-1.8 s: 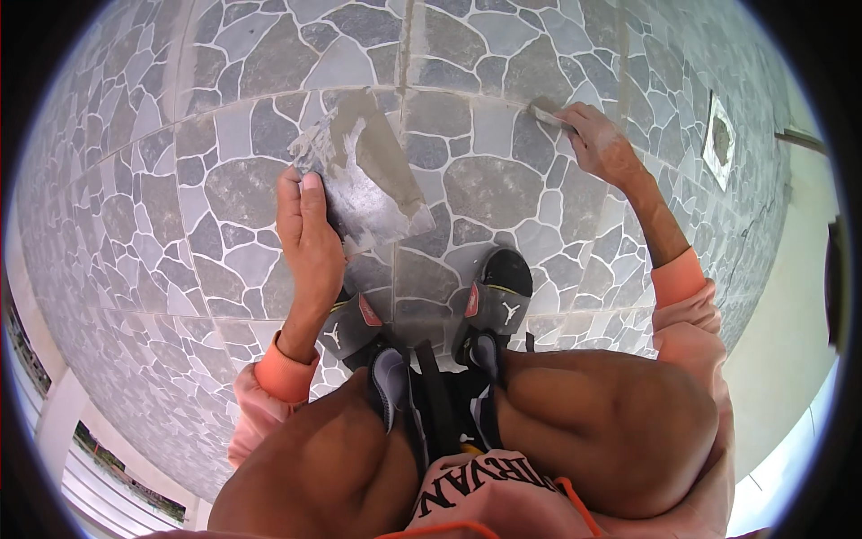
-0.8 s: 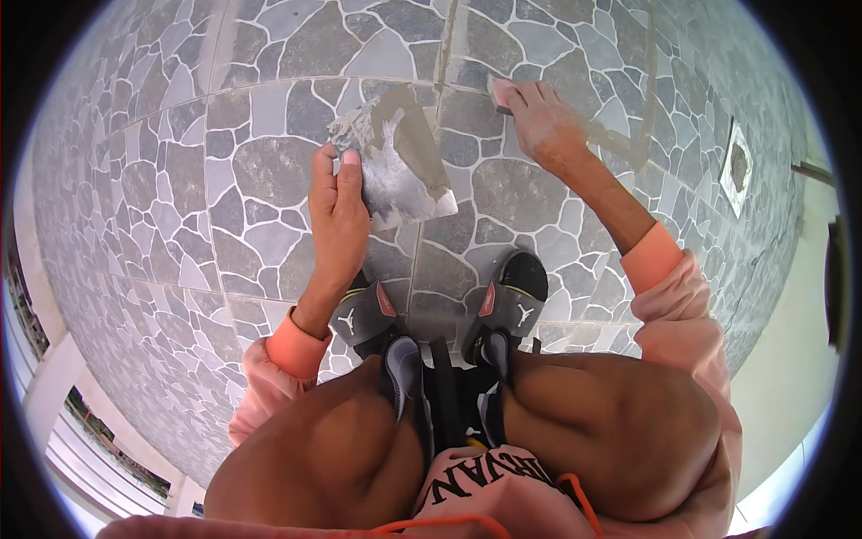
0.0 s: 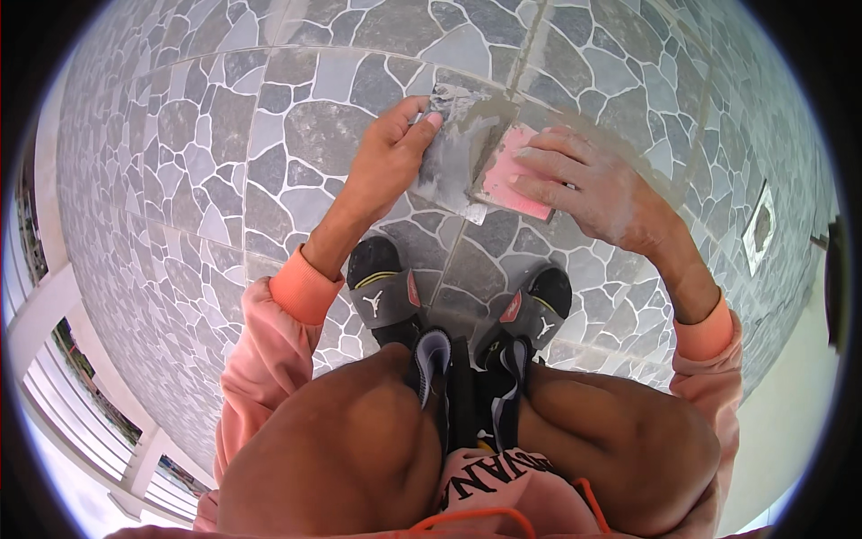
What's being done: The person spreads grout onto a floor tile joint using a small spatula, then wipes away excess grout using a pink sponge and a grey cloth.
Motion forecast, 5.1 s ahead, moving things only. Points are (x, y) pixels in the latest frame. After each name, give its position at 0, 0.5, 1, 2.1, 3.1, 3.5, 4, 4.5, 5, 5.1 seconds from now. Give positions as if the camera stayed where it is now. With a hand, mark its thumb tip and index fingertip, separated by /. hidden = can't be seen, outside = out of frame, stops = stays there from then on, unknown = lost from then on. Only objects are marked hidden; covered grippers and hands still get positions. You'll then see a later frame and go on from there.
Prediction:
metal scraper blade with grout: (461, 141) (432, 150) (422, 156) (424, 166) (422, 161) (424, 121) (346, 109) (454, 117) (469, 121) (462, 105)
pink and grey grout spreader: (517, 172) (529, 110) (556, 120) (641, 187) (684, 211) (624, 155) (480, 91) (568, 112) (554, 159) (580, 160)
left hand: (437, 118)/(450, 113) (400, 123)/(410, 114) (392, 126)/(404, 119) (398, 136)/(411, 125) (392, 129)/(402, 121) (392, 92)/(398, 85) (306, 98)/(322, 90) (423, 110)/(434, 102) (445, 109)/(451, 87) (430, 92)/(438, 70)
right hand: (571, 197)/(533, 181) (543, 124)/(531, 102) (571, 150)/(558, 128) (654, 210)/(647, 187) (685, 205)/(687, 212) (623, 153)/(629, 162) (489, 93)/(488, 94) (569, 164)/(564, 112) (585, 191)/(553, 154) (608, 186)/(582, 149)

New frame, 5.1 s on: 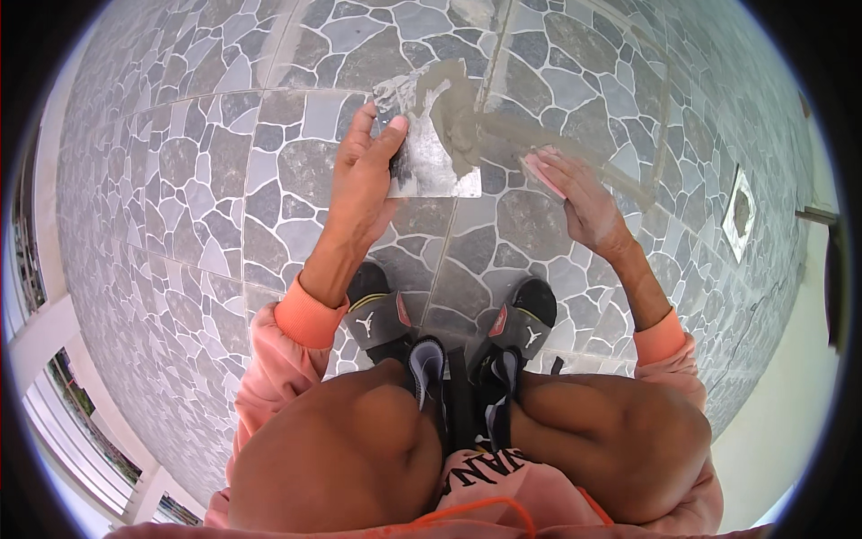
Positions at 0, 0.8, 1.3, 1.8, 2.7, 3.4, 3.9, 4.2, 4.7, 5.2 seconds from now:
metal scraper blade with grout: (430, 133) (383, 145) (381, 130) (371, 149) (372, 153) (293, 195) (239, 120) (190, 54) (148, 47) hidden
pink and grey grout spreader: (543, 172) (563, 156) (516, 124) (501, 154) (506, 124) (471, 213) (497, 144) (250, 7) hidden (157, 96)
left hand: (401, 124)/(408, 105) (354, 132)/(353, 112) (357, 118)/(356, 99) (346, 139)/(352, 121) (341, 141)/(344, 127) (266, 188)/(270, 166) (191, 107)/(206, 86) (142, 42)/(176, 17) (113, 41)/(147, 11) unknown
right hand: (572, 193)/(543, 162) (577, 179)/(574, 166) (513, 140)/(519, 122) (515, 158)/(504, 137) (539, 138)/(509, 109) (519, 164)/(445, 175) (568, 161)/(486, 118) (339, 65)/outside unknown

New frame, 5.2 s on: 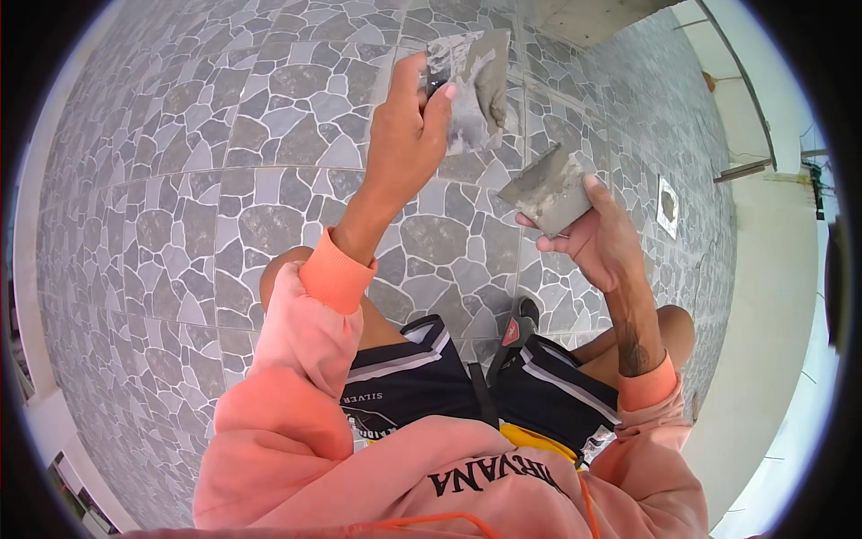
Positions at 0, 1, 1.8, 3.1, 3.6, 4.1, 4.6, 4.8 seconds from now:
metal scraper blade with grout: (467, 92) (456, 147) (401, 167) (423, 154) (406, 157) (400, 151) (410, 158) (408, 163)
pink and grey grout spreader: (550, 190) (498, 159) (545, 125) (546, 167) (481, 190) (519, 162) (490, 159) (478, 162)
left hand: (449, 92)/(430, 69) (398, 185)/(452, 149) (381, 158)/(368, 134) (402, 139)/(394, 120) (384, 148)/(388, 136) (375, 136)/(364, 116) (384, 139)/(360, 109) (392, 140)/(367, 108)
right hand: (584, 177)/(549, 173) (541, 152)/(496, 138) (555, 160)/(532, 127) (600, 160)/(530, 145) (503, 223)/(478, 171) (574, 159)/(502, 141) (525, 199)/(490, 140) (517, 196)/(479, 147)

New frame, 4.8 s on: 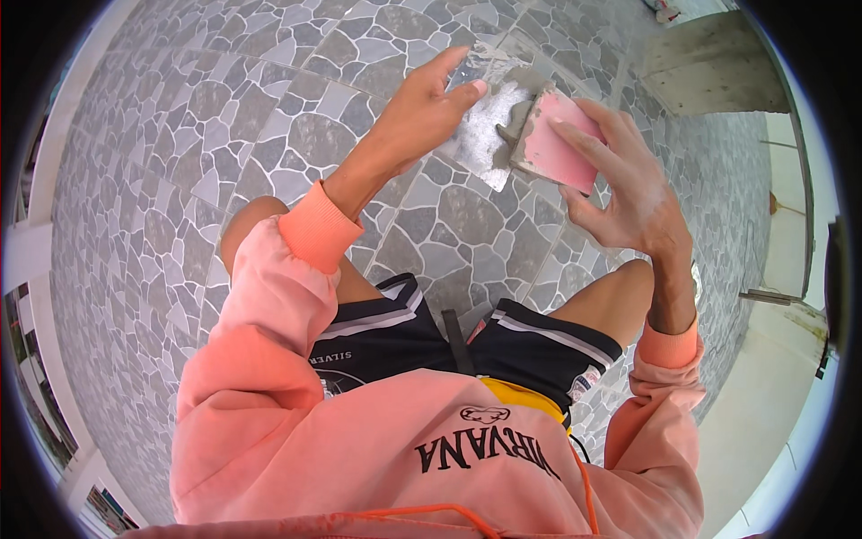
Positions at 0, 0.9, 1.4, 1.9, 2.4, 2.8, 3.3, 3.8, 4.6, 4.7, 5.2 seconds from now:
metal scraper blade with grout: (489, 119) (497, 42) (489, 25) (495, 25) (487, 31) (497, 34) (508, 41) (496, 48) (467, 58) (467, 60) (482, 85)
pink and grey grout spreader: (556, 140) (472, 137) (458, 139) (456, 130) (472, 143) (487, 154) (456, 136) (480, 158) (532, 128) (570, 108) (540, 105)
left hand: (485, 89)/(471, 58) outside outside outside outside outside outside outside (436, 34)/(439, 23) (453, 37)/(436, 24) (487, 59)/(470, 40)
right hand: (579, 189)/(564, 126) (477, 144)/(483, 139) (461, 150)/(460, 140) (462, 138)/(466, 129) (481, 150)/(480, 143) (493, 169)/(491, 162) (460, 141)/(467, 136) (493, 167)/(490, 158) (533, 144)/(535, 132) (572, 130)/(566, 110) (577, 127)/(546, 100)

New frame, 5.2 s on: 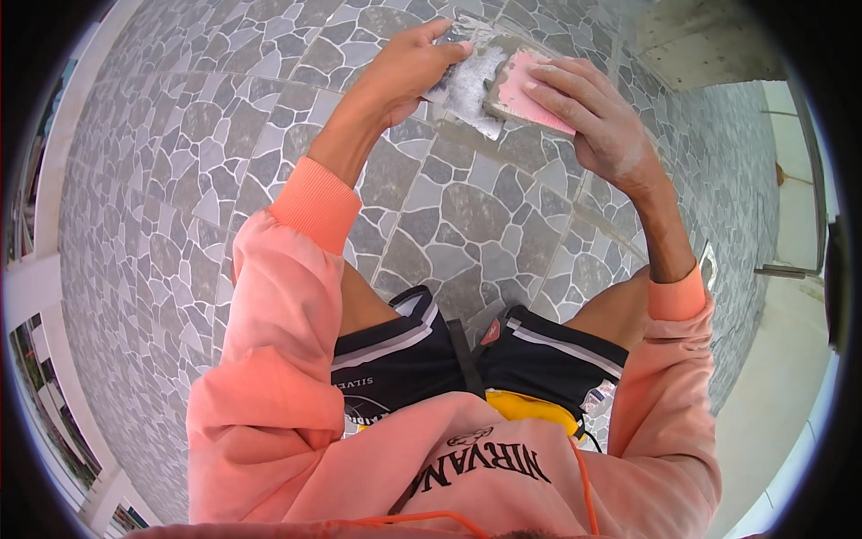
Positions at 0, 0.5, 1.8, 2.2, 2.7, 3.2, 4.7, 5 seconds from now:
metal scraper blade with grout: (471, 77) (460, 61) hidden hidden hidden (500, 127) (438, 102) (417, 97)
pink and grey grout spreader: (533, 92) (557, 132) (547, 192) (564, 190) (565, 203) (570, 204) (539, 174) (536, 175)
left hand: (473, 48)/(454, 31) (435, 27)/(445, 23) (473, 26)/(481, 33) (485, 35)/(493, 37) (487, 35)/(498, 39) (488, 39)/(499, 39) (419, 16)/(434, 1) (379, 10)/outside
right hand: (576, 112)/(539, 86) (565, 144)/(567, 140) (558, 198)/(553, 191) (574, 202)/(567, 192) (573, 216)/(568, 202) (586, 214)/(581, 204) (530, 177)/(538, 177) (459, 144)/(468, 139)

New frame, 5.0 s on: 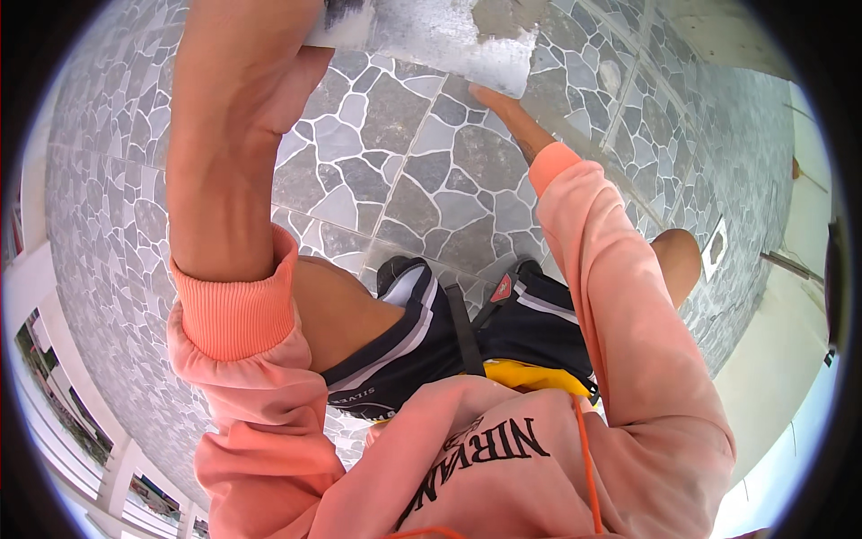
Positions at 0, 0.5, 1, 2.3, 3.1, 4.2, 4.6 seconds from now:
metal scraper blade with grout: (438, 30) outside (478, 17) (447, 23) (386, 2) outside (446, 471)
pink and grey grout spreader: (554, 120) (550, 122) (581, 159) (572, 145) (613, 166) (505, 98) (720, 448)
left hand: outside outside outside outside outside outside (354, 501)/(337, 371)
right hand: (469, 82)/(479, 76) (558, 126)/(558, 119) (589, 174)/(582, 152) (569, 137)/(576, 140) (601, 149)/(606, 150) (538, 90)/(504, 73) (749, 451)/(738, 397)

